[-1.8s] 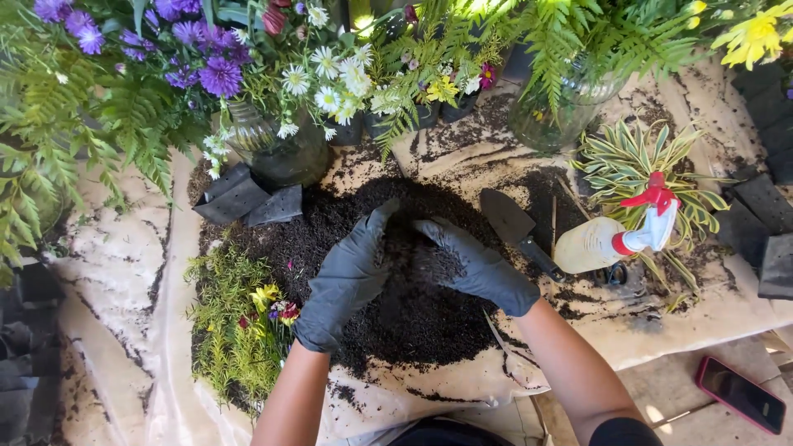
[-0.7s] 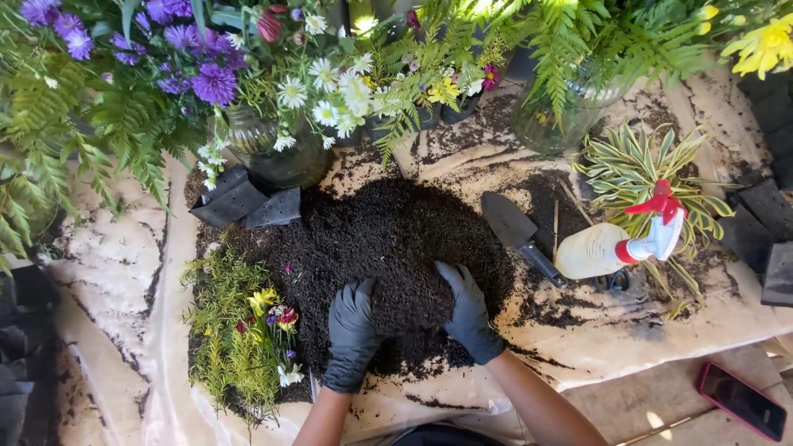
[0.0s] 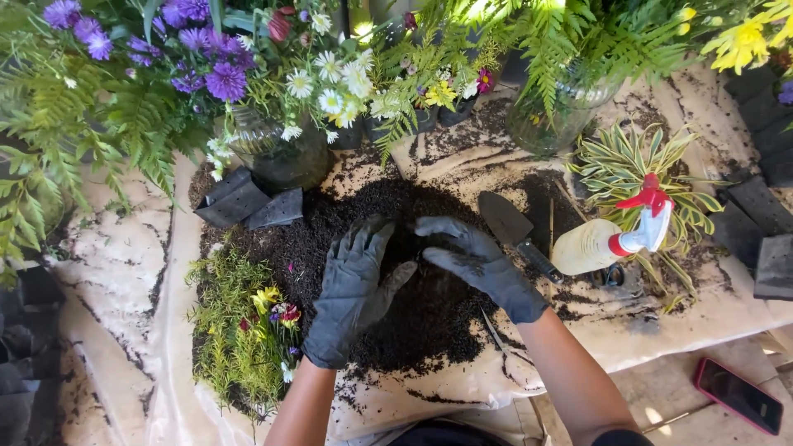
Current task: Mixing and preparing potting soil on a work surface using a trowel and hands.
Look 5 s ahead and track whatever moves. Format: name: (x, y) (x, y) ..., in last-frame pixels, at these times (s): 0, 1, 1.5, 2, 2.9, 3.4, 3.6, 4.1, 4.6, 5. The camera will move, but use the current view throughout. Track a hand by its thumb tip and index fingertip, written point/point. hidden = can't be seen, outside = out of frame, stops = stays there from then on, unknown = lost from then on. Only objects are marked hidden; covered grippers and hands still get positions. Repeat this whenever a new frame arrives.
left hand: (401, 261)/(388, 220) (387, 289)/(354, 251) (387, 289)/(348, 251) (389, 291)/(351, 253) (391, 287)/(377, 233) (400, 249)/(380, 190) (418, 308)/(377, 236) (399, 330)/(371, 274) (389, 295)/(388, 242) (417, 305)/(387, 237)
right hand: (426, 257)/(423, 222) (453, 191)/(444, 176) (424, 193)/(416, 169) (384, 194)/(365, 198) (414, 271)/(419, 217) (420, 246)/(412, 201) (435, 311)/(431, 220) (413, 319)/(439, 255) (453, 238)/(436, 225) (435, 303)/(433, 228)

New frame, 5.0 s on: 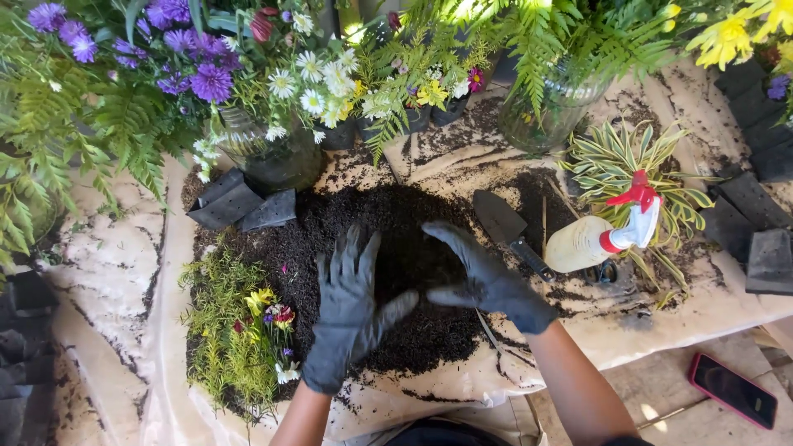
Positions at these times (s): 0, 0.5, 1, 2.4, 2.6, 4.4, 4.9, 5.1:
left hand: (411, 302)/(380, 235) (404, 340)/(373, 290) (382, 299)/(368, 258) (350, 199)/(332, 186) (354, 205)/(343, 191) (388, 235)/(387, 201) (405, 325)/(357, 266) (372, 303)/(364, 282)
right hand: (427, 300)/(426, 225) (425, 308)/(440, 265) (450, 240)/(430, 232) (411, 191)/(400, 176) (407, 198)/(399, 178) (408, 251)/(403, 209) (410, 327)/(424, 255) (410, 321)/(427, 257)

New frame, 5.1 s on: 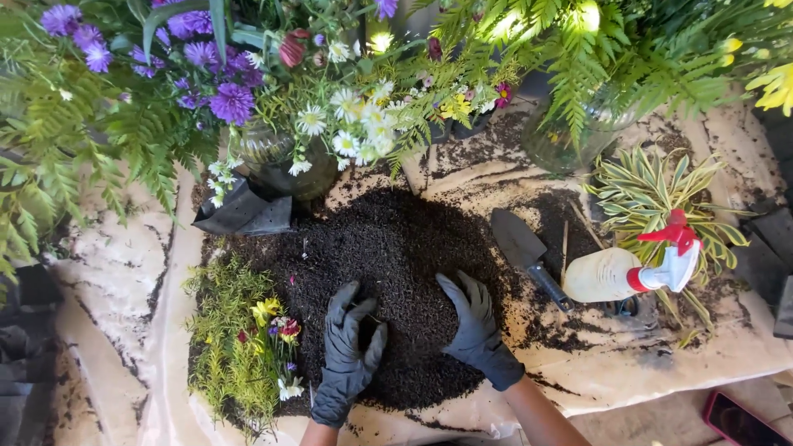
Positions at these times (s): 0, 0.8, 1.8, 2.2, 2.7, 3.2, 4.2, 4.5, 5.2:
left hand: (381, 324)/(374, 301) (346, 331)/(352, 318) (297, 328)/(296, 330) (369, 330)/(357, 289) (412, 376)/(368, 293) (385, 314)/(374, 283) (372, 214)/(370, 201) (378, 192)/(377, 185) (398, 264)/(392, 221)
right hand: (417, 341)/(439, 276) (425, 347)/(441, 276) (421, 340)/(444, 273) (426, 290)/(427, 248) (433, 375)/(441, 276) (408, 323)/(436, 267) (451, 215)/(442, 192) (415, 207)/(414, 181) (439, 248)/(404, 227)

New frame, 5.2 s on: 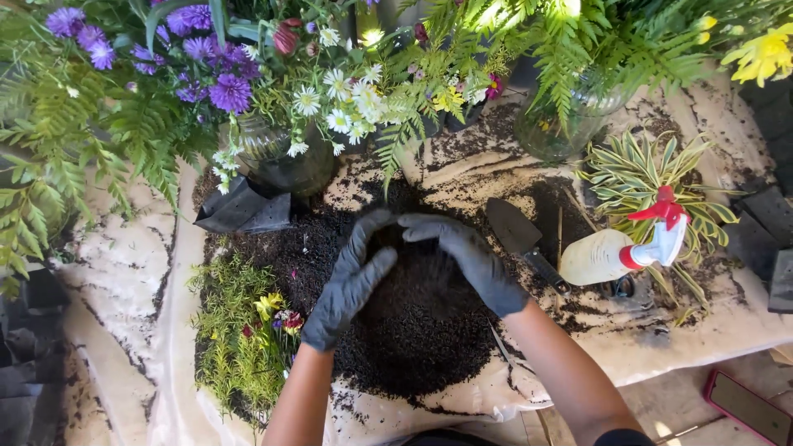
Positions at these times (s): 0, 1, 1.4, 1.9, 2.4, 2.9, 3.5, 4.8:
pile of dark potting soil: (406, 300) (409, 291) (406, 291) (402, 288) (404, 287) (407, 296) (398, 279) (399, 278)
left hand: (398, 255)/(392, 214) (397, 275)/(365, 222) (402, 321)/(383, 239) (406, 331)/(374, 265) (396, 292)/(379, 265) (400, 268)/(387, 213) (416, 379)/(392, 320) (378, 269)/(361, 237)
right hand: (438, 237)/(404, 220) (453, 230)/(420, 214) (424, 317)/(433, 223) (432, 304)/(433, 244) (436, 256)/(431, 240) (425, 264)/(406, 228) (445, 351)/(421, 305) (464, 210)/(432, 201)

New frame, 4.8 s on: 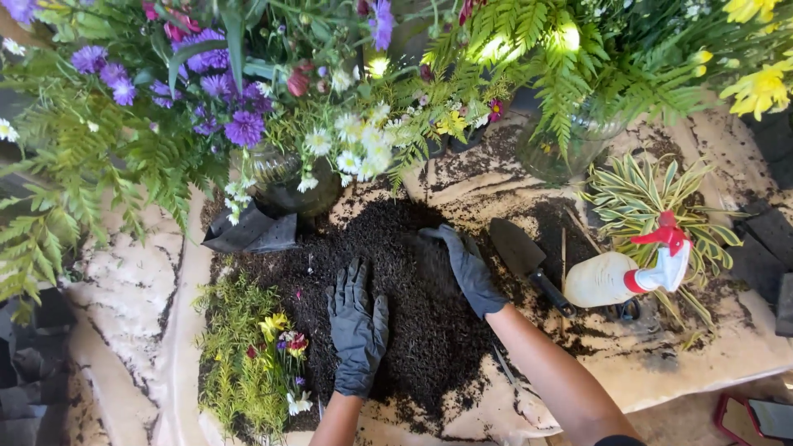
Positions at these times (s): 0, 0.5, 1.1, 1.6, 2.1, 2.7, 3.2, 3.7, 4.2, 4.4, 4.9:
left hand: (381, 296)/(364, 263) (378, 299)/(360, 267) (376, 306)/(352, 273) (375, 307)/(349, 271) (408, 351)/(381, 263) (383, 297)/(391, 235) (416, 368)/(387, 276) (407, 355)/(392, 296) (399, 317)/(402, 275) (407, 300)/(402, 249) (393, 324)/(371, 287)
right hand: (467, 233)/(435, 225) (406, 220)/(394, 214) (390, 235)/(389, 205) (401, 262)/(387, 260) (429, 335)/(438, 248) (415, 334)/(413, 246) (446, 372)/(429, 266) (457, 333)/(433, 281) (457, 265)/(435, 263) (452, 264)/(431, 255) (439, 379)/(460, 281)

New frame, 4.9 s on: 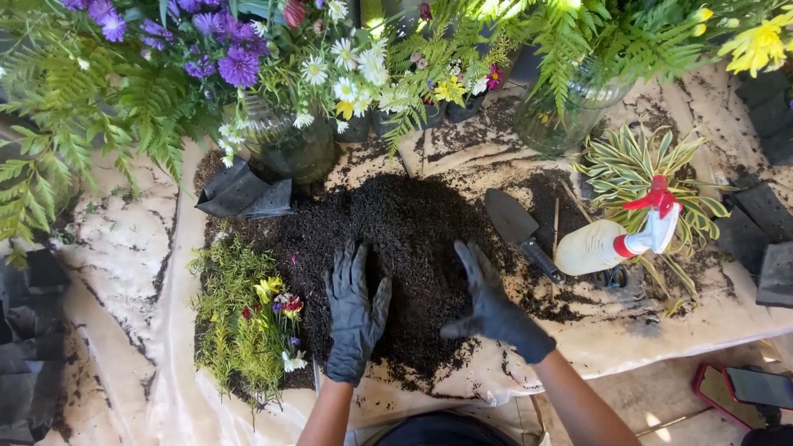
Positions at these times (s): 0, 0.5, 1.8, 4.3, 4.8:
left hand: (388, 282)/(366, 245) (390, 287)/(365, 253) (409, 313)/(359, 252) (375, 282)/(340, 249) (370, 283)/(333, 250)
right hand: (431, 333)/(455, 241) (429, 287)/(444, 245) (419, 222)/(409, 199) (450, 197)/(444, 176) (423, 156)/(390, 155)

